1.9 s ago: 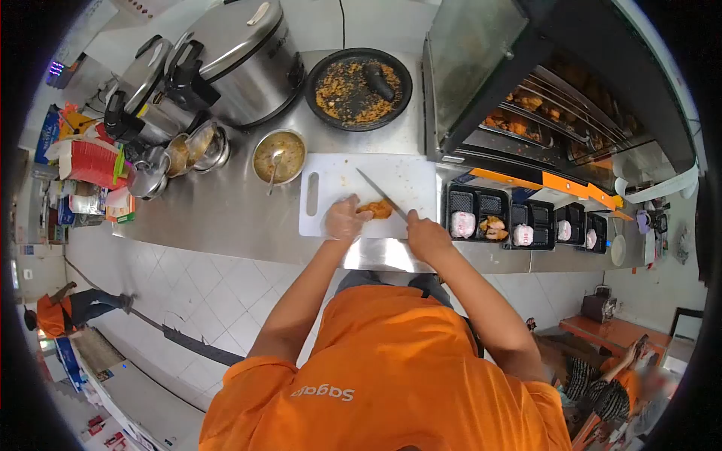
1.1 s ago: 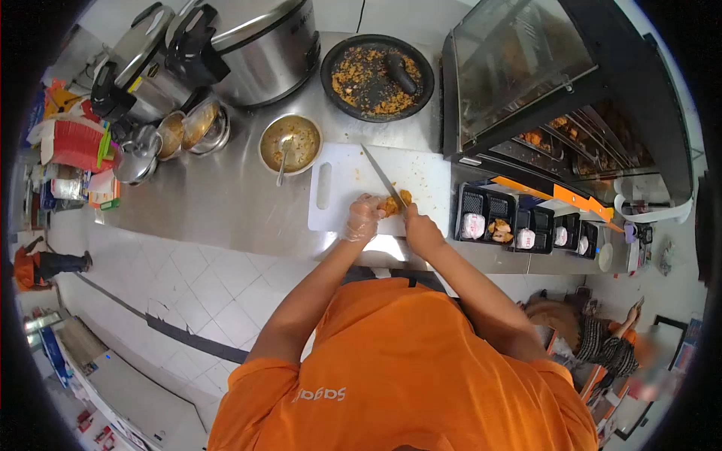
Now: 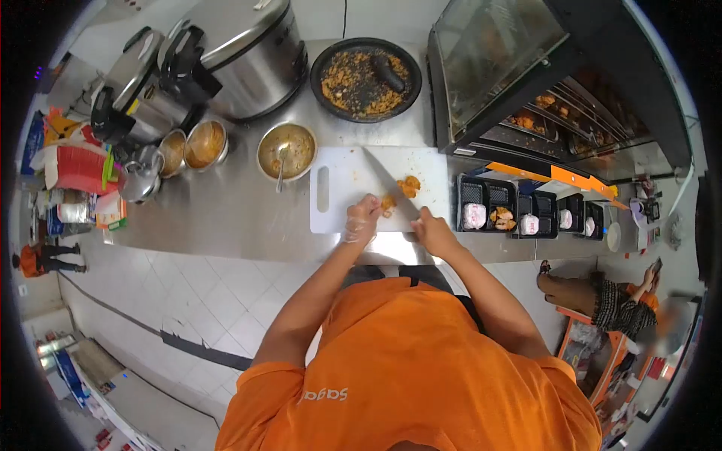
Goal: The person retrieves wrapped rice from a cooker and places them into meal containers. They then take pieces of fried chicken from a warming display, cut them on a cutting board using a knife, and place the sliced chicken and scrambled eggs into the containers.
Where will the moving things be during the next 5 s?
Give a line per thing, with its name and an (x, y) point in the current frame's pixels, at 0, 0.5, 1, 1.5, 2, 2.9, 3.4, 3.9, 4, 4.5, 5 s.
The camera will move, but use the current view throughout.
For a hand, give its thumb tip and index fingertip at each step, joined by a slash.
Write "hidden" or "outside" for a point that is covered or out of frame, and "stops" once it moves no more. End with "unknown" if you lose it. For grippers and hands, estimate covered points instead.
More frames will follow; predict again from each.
white-handled kitchen knife: (397, 194) (432, 188) (448, 212) (448, 212) (448, 212) (448, 212) (448, 212) (427, 196) (421, 198) (429, 194) (402, 205)
fried chicken piece: (400, 193) (397, 194) (424, 187) (550, 228) stops
flat fried chicken piece: hidden hidden hidden hidden hidden hidden (549, 164) (357, 192) (351, 190) (359, 202) (380, 208)
left hand: (379, 213)/(379, 200) (387, 212)/(411, 198) (439, 198)/(440, 188) (552, 231)/(560, 234) (555, 230)/(558, 228) (604, 88)/(599, 68) (551, 166)/(536, 150) (348, 193)/(340, 187) (341, 192)/(334, 187) (354, 200)/(347, 195) (369, 219)/(366, 201)
right hand: (415, 225)/(423, 220) (444, 222)/(450, 217) (512, 287)/(515, 283) (562, 290)/(562, 288) (572, 277)/(571, 275) (563, 278)/(563, 275) (533, 268)/(532, 262) (446, 230)/(449, 216) (437, 234)/(440, 221) (443, 227)/(445, 223) (425, 231)/(426, 226)

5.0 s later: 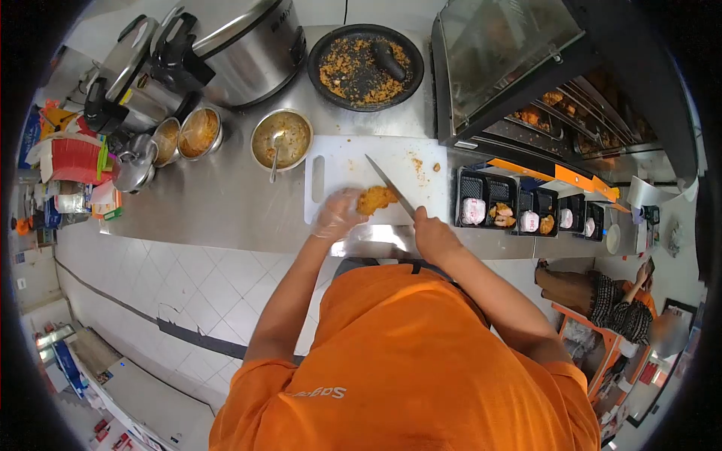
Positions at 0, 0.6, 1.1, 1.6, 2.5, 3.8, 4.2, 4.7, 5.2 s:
white-handled kitchen knife: (398, 197) (391, 182) (390, 178) (400, 168) (400, 168) (398, 181) (387, 180) (386, 182) (378, 179)
flat fried chicken piece: (376, 200) (372, 185) (372, 185) (372, 185) (372, 185) (386, 200) (388, 199) (393, 194) (397, 190)
left hand: (364, 211)/(361, 192) (349, 197)/(349, 185) (353, 231)/(353, 224) (326, 242)/(323, 233) (333, 260)/(334, 253) (374, 213)/(373, 200) (375, 214)/(374, 201) (379, 205)/(375, 191) (378, 207)/(377, 198)
right hand: (420, 226)/(423, 220) (412, 213)/(416, 208) (409, 204)/(417, 202) (381, 238)/(378, 226) (433, 271)/(432, 276) (414, 213)/(420, 202) (411, 221)/(413, 206) (403, 223)/(408, 202) (397, 220)/(403, 212)

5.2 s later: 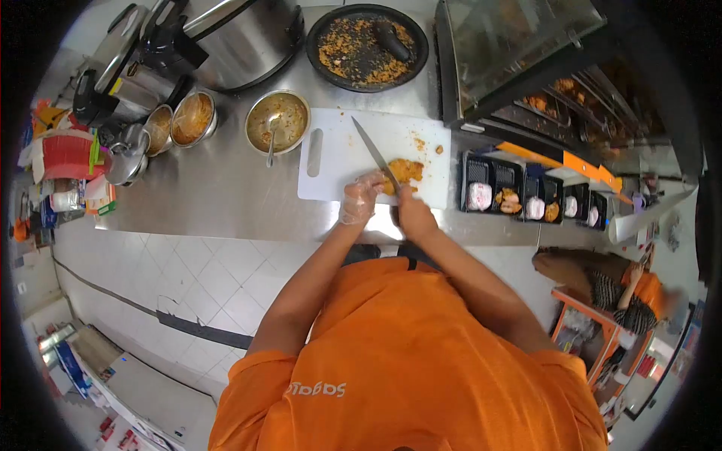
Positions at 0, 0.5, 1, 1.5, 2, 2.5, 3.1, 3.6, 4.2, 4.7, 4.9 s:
white-handled kitchen knife: (381, 162) (440, 151) (452, 165) (452, 165) (452, 165) (452, 165) (452, 165) (452, 165) (435, 150) (419, 146) (354, 189)
flat fried chicken piece: (400, 174) (409, 172) (412, 173) (595, 214) (591, 217) (582, 210) stops
fried chicken piece: hidden hidden hidden hidden hidden hidden hidden (605, 73) (383, 138) (316, 172) (309, 190)
left hand: (381, 191)/(380, 182) (393, 182)/(424, 175) (426, 182)/(427, 175) (597, 224)/(601, 216) (591, 224)/(598, 216) (627, 209)/(634, 201) (620, 79)/(613, 54) (610, 67)/(618, 57) (391, 148)/(386, 138) (319, 179)/(310, 170) (312, 197)/(304, 187)
right hand: (402, 204)/(407, 196) (452, 196)/(460, 184) (531, 272)/(535, 265) (625, 257)/(630, 249) (558, 297)/(557, 295) (560, 283)/(558, 283) (513, 298)/(506, 296) (512, 309)/(506, 301) (462, 215)/(461, 198) (429, 191)/(434, 174) (387, 217)/(389, 210)

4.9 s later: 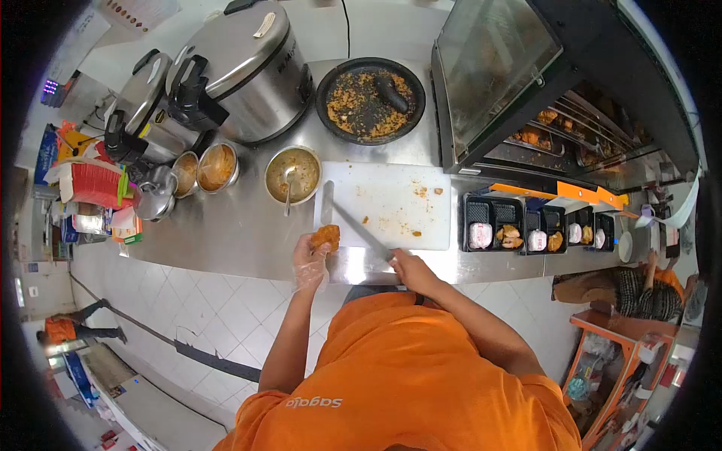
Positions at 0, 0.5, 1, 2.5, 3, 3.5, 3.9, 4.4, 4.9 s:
white-handled kitchen knife: (367, 236) (412, 213) (392, 215) (379, 219) (426, 200) (416, 202) stops
fried chicken piece: (326, 238) (380, 228) (381, 226) (392, 217) (395, 222) (388, 216) (576, 244) (607, 240) hidden
left hand: (329, 244)/(321, 235) (379, 235)/(374, 224) (365, 241)/(361, 225) (378, 233)/(362, 218) (385, 231)/(410, 211) (393, 225)/(399, 211) (581, 258)/(581, 249) (609, 243)/(614, 233) (617, 256)/(625, 244)
right hand: (395, 260)/(397, 254) (429, 248)/(436, 246) (412, 241)/(415, 236) (399, 248)/(402, 242) (438, 239)/(446, 230) (488, 275)/(496, 262) (562, 313)/(565, 308) (572, 332)/(574, 329) (592, 308)/(593, 306)

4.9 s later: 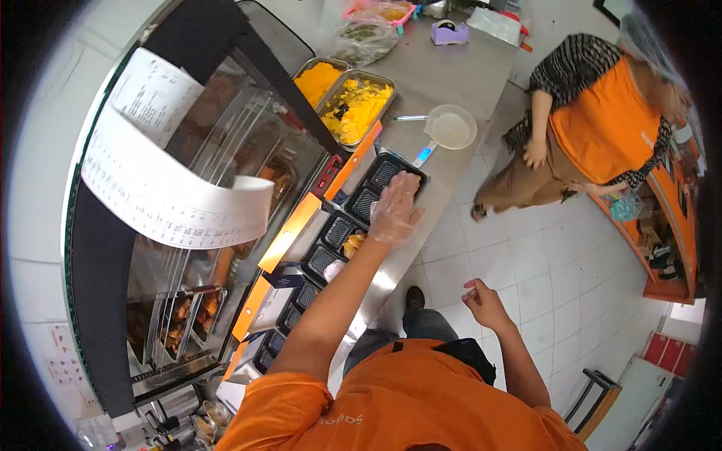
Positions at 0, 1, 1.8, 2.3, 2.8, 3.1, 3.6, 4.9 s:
black serving scoop: (341, 112) (344, 110) (347, 142) (348, 136) (357, 99) (397, 139) (378, 163) (347, 144)
portion of scrambled eggs: hidden hidden hidden (351, 140) (353, 106) (392, 145) (380, 177) (378, 173)
left hand: (420, 209)/(410, 179) (386, 148)/(382, 140) (384, 124)/(388, 127) (388, 122)/(391, 127) (413, 117)/(404, 113) (369, 169)/(389, 161) (345, 167)/(368, 152) (380, 128)/(394, 127)
right hand: (465, 298)/(467, 288) (351, 95)/(341, 97) (353, 125)/(351, 125) (343, 127)/(350, 127) (354, 83)/(363, 86) (398, 122)/(405, 125) (398, 160)/(396, 158) (355, 130)/(355, 132)

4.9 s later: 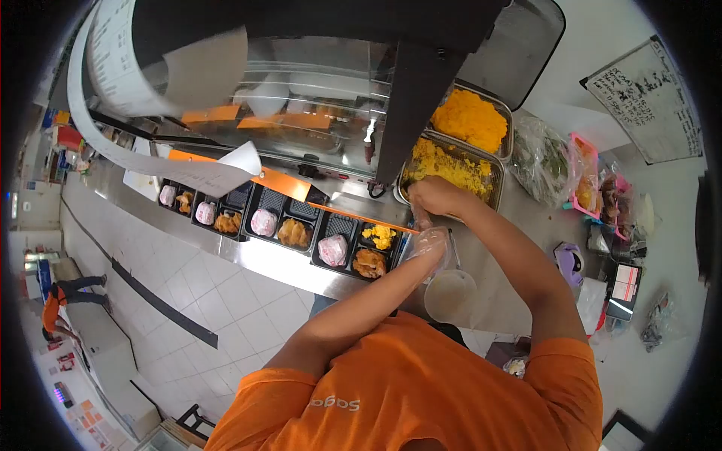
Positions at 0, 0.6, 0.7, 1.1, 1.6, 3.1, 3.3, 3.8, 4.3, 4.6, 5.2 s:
black serving scoop: (406, 189) (426, 161) (429, 157) (414, 188) (462, 170) (343, 250) (303, 213) (309, 204) (306, 204) (308, 207) (298, 219)
portion of scrambled eggs: hidden hidden hidden (410, 192) (451, 165) (305, 213) stops
left hand: (436, 220)/(440, 235) (435, 212)/(438, 221) (437, 213)/(439, 222) (440, 213)/(439, 217) (459, 265)/(462, 257) (263, 211)/(286, 211) (269, 198)/(290, 203) (291, 228)/(295, 213) (294, 218)/(297, 210) (289, 223)/(295, 210) (273, 225)/(284, 217)
right hand: (420, 200)/(420, 198) (439, 164)/(441, 165) (430, 174)/(433, 176) (425, 188)/(424, 189) (483, 178)/(480, 184) (353, 272)/(353, 268) (323, 239)/(326, 233) (316, 222)/(321, 217) (316, 219)/(318, 212) (318, 222)/(318, 215) (321, 247)/(321, 238)

